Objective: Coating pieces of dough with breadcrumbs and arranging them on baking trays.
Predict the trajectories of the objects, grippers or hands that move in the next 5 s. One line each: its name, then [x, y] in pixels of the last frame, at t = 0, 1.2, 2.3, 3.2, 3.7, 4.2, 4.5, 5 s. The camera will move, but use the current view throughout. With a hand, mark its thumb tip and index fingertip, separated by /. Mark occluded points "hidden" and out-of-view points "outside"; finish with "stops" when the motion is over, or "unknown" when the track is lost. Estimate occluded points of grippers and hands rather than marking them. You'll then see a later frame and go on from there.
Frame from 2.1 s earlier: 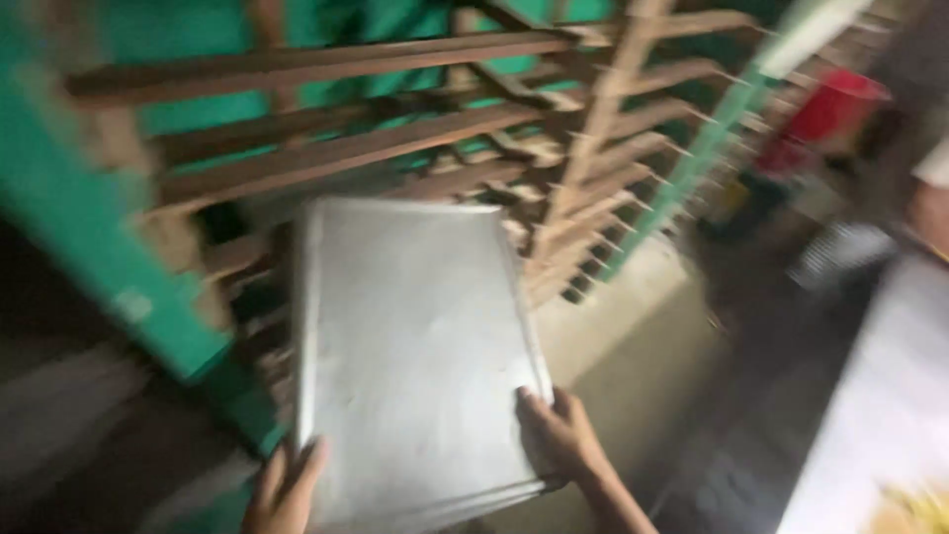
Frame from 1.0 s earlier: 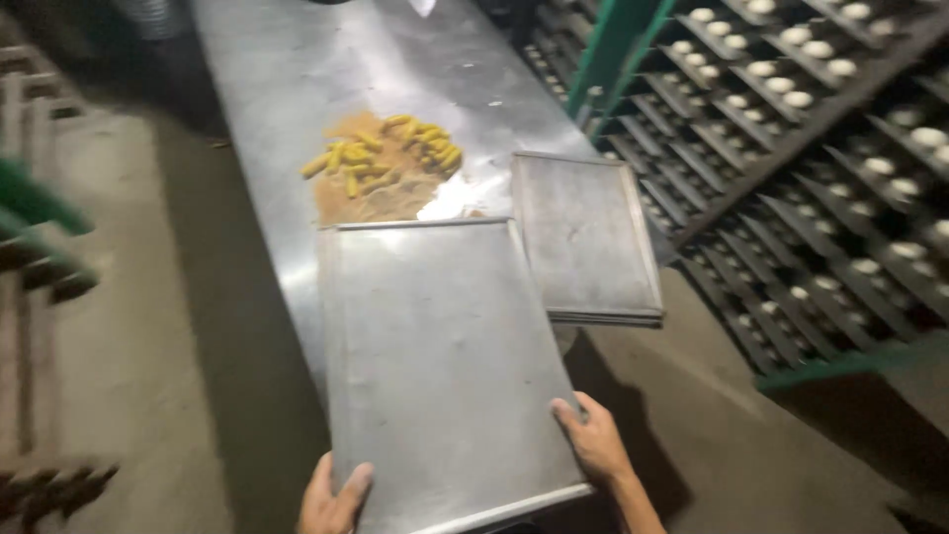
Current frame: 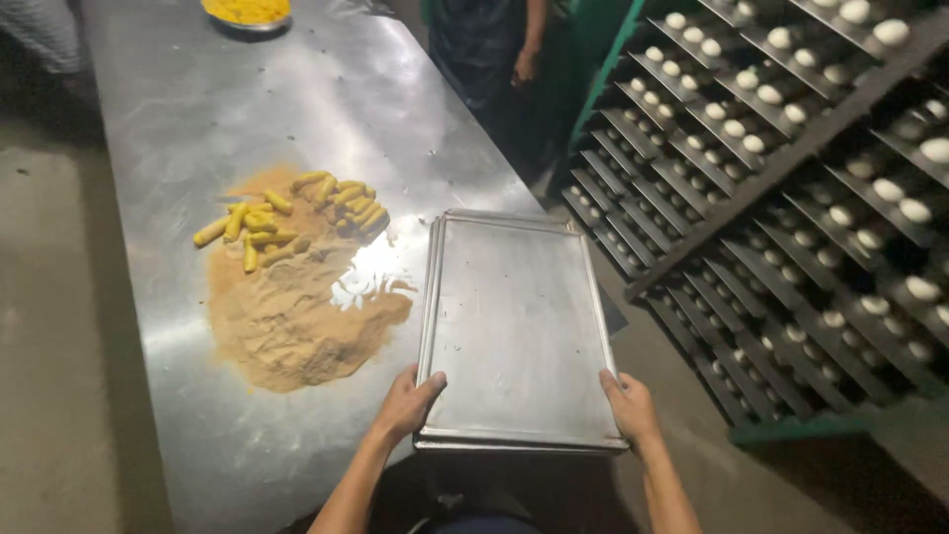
stack of metal baking trays: [515, 329] [502, 281] stops
bunch of yellow dough rolls: [359, 211] [359, 211] [372, 210] [293, 295] [269, 277] [290, 289] [308, 293] [296, 294]
left hand: [441, 377]/[439, 377] [260, 475]/[243, 465] outside/[230, 526] [270, 351]/[237, 346] [281, 281]/[266, 295] [295, 310]/[280, 299] [310, 306]/[295, 300] [300, 303]/[286, 306]
right hand: [605, 374]/[597, 382] [358, 371]/[363, 332] [368, 180]/[382, 183] [345, 306]/[347, 282] [296, 275]/[297, 273] [295, 290]/[313, 270] [315, 298]/[325, 280] [302, 290]/[315, 281]

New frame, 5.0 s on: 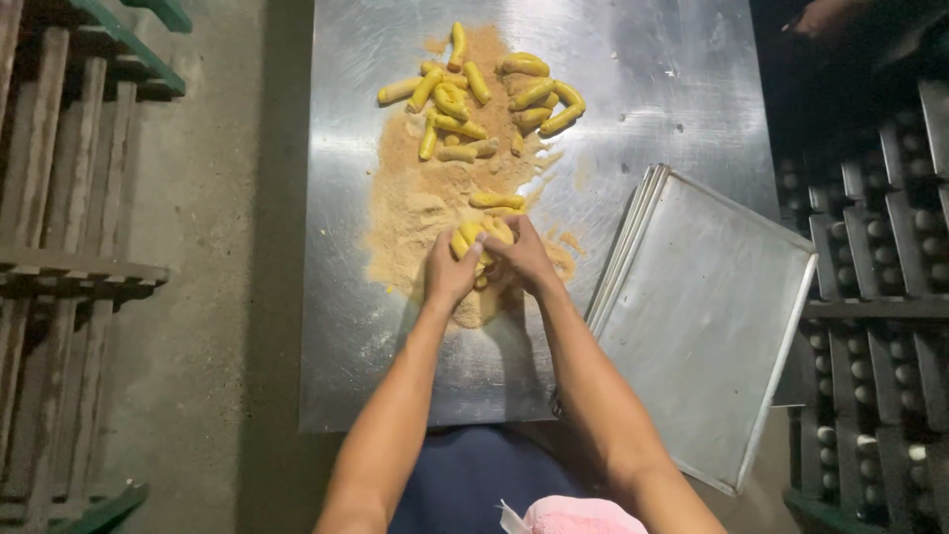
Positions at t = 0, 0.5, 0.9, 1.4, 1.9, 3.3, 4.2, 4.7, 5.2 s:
bunch of yellow dough rolls: [480, 237] [480, 245] [474, 249] [476, 249] [459, 256] [462, 241] [461, 228] [460, 247] [461, 247]
left hand: [478, 245]/[458, 235] [468, 260]/[458, 228] [459, 250]/[447, 230] [466, 248]/[459, 232] [464, 254]/[443, 236] [446, 285]/[430, 259] [435, 209]/[433, 191] [433, 275]/[437, 258] [416, 243]/[410, 231]
right hand: [486, 233]/[499, 222] [487, 249]/[502, 220] [496, 237]/[507, 235] [477, 243]/[491, 221] [502, 228]/[492, 217] [502, 273]/[519, 261] [478, 239]/[477, 213] [480, 262]/[487, 250] [467, 251]/[468, 219]

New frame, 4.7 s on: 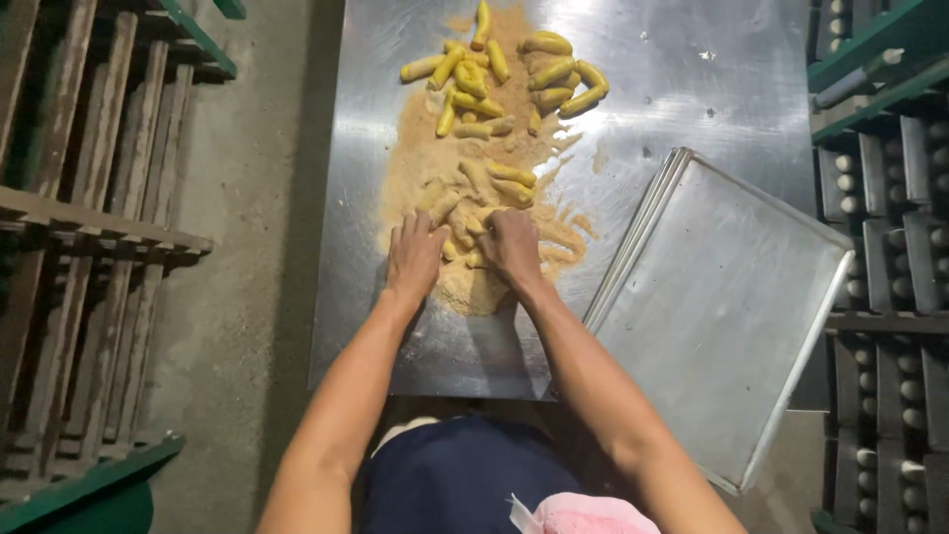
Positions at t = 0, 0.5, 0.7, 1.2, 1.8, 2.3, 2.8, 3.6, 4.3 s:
yellow dough roll: hidden hidden [411, 221] [592, 225] [691, 224] [699, 214] stops
yellow dough roll: hidden hidden [437, 219] [707, 263] [727, 232] [749, 229] stops
yellow dough roll: hidden hidden hidden hidden hidden [490, 259] [573, 210] [807, 261] [802, 263]
yellow dough roll: hidden hidden hidden hidden hidden hidden [480, 201] [701, 257] [692, 253]
left hand: [436, 247]/[441, 230] [419, 214]/[415, 202] [424, 223]/[422, 206] [606, 224]/[602, 211] [702, 198]/[679, 190] [478, 250]/[479, 235] [496, 208]/[492, 192] [704, 252]/[686, 226] [435, 251]/[427, 233]
right hand: [483, 235]/[491, 223] [469, 222]/[470, 190] [440, 241]/[444, 216] [706, 259]/[708, 249] [749, 243]/[762, 231] [513, 266]/[509, 245] [544, 220]/[561, 205] [809, 270]/[830, 255] [602, 239]/[603, 215]

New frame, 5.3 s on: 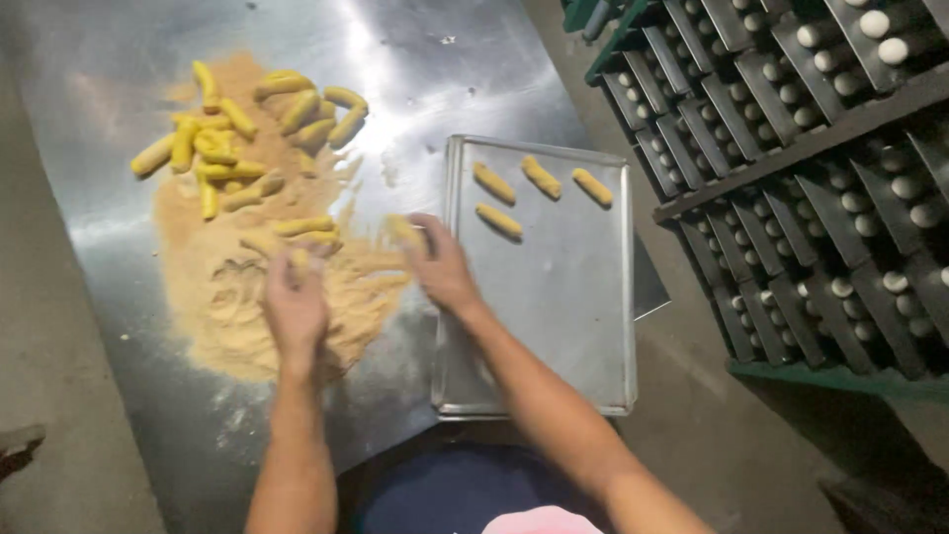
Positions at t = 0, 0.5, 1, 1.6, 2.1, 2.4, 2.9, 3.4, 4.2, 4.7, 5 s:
yellow dough roll: [298, 263] [566, 229] [569, 207] stops
yellow dough roll: [403, 231] [607, 223] [611, 204] stops
yellow dough roll: hidden hidden hidden hidden [291, 320] [511, 260] [522, 243] stops
yellow dough roll: hidden hidden hidden [328, 233] [477, 247] [563, 255] [563, 256] [583, 241] stops
left hand: [320, 255]/[319, 250] [564, 209]/[553, 201] [380, 332]/[378, 319] [312, 310]/[289, 305] [310, 307]/[312, 306] [507, 247]/[499, 244] [495, 255]/[477, 240] [255, 402]/[238, 384] [305, 261]/[280, 253] [294, 271]/[289, 257] [292, 273]/[277, 257]
right hand: [408, 242]/[414, 219] [602, 230]/[611, 213] [431, 283]/[421, 266] [307, 251]/[314, 235] [348, 315]/[341, 284] [563, 261]/[565, 242] [575, 255]/[577, 239] [325, 263]/[322, 229] [347, 245]/[355, 244] [328, 248]/[329, 246] [332, 262]/[332, 242]

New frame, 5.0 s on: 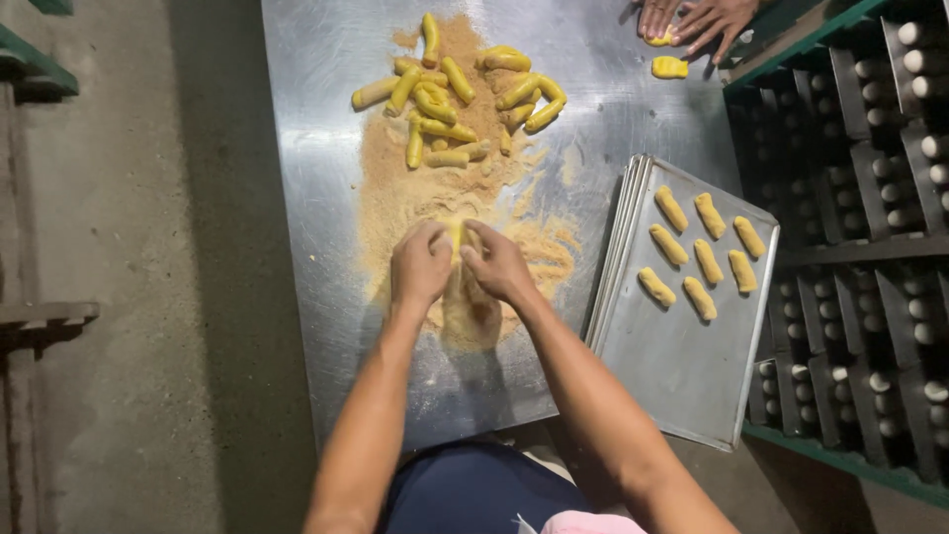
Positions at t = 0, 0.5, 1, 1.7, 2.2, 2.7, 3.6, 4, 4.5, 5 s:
bunch of yellow dough rolls: [443, 147] [443, 147] [473, 159] [468, 158] [481, 148] [448, 126] [474, 170] [462, 188] [460, 193] [454, 230]
left hand: [445, 244]/[430, 223] [460, 227]/[427, 199] [462, 184]/[451, 147] [460, 160]/[419, 121] [470, 157]/[436, 131] [449, 130]/[428, 127] [468, 141]/[431, 123] [458, 168]/[429, 149] [442, 182]/[423, 163] [431, 235]/[416, 203]
right hand: [478, 243]/[481, 223] [514, 206]/[526, 180] [475, 171]/[484, 154] [544, 123]/[565, 95] [540, 140]/[540, 123] [471, 181]/[471, 133] [493, 136]/[493, 134] [479, 140]/[477, 109] [470, 188]/[488, 164] [488, 237]/[490, 218]

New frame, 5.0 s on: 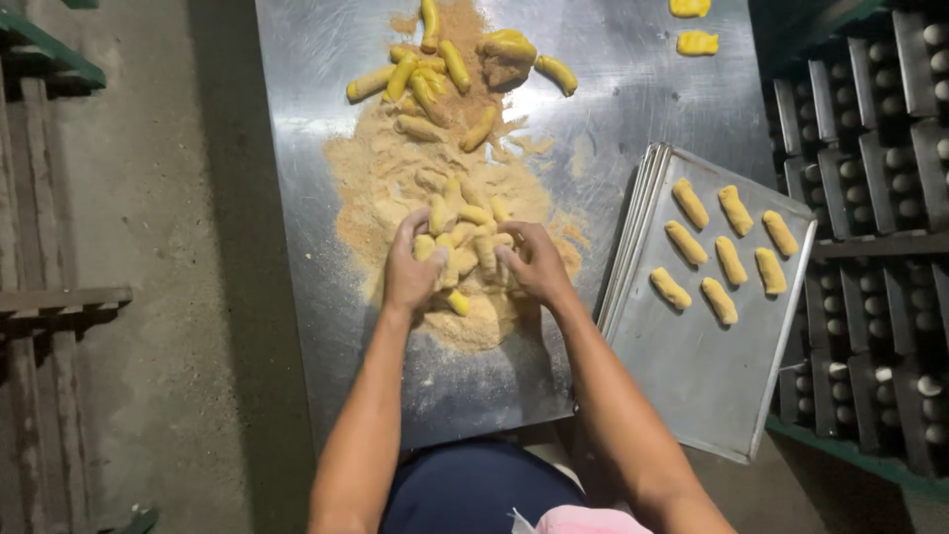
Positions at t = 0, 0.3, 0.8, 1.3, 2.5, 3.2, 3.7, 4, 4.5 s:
yellow dough roll: hidden hidden hidden [544, 278] hidden [738, 322] [749, 328] stops
yellow dough roll: hidden hidden hidden hidden hidden [634, 329] [656, 330] [651, 344] [651, 344]
bunch of yellow dough rolls: [466, 242] [451, 261] [457, 263] [461, 248] stops
left hand: [442, 246]/[427, 211] [440, 261]/[427, 236] [433, 268]/[423, 235] [439, 320]/[441, 295] [441, 283]/[443, 274] [644, 318]/[622, 305] [586, 312]/[571, 299] [427, 332]/[426, 309] [409, 304]/[393, 283]
right hand: [502, 248]/[506, 228] [472, 269]/[476, 244] [474, 283]/[481, 269] [543, 288]/[543, 272] [483, 299]/[490, 281] [747, 337]/[762, 325] [660, 345]/[669, 336] [578, 308]/[575, 293] [484, 256]/[500, 244]

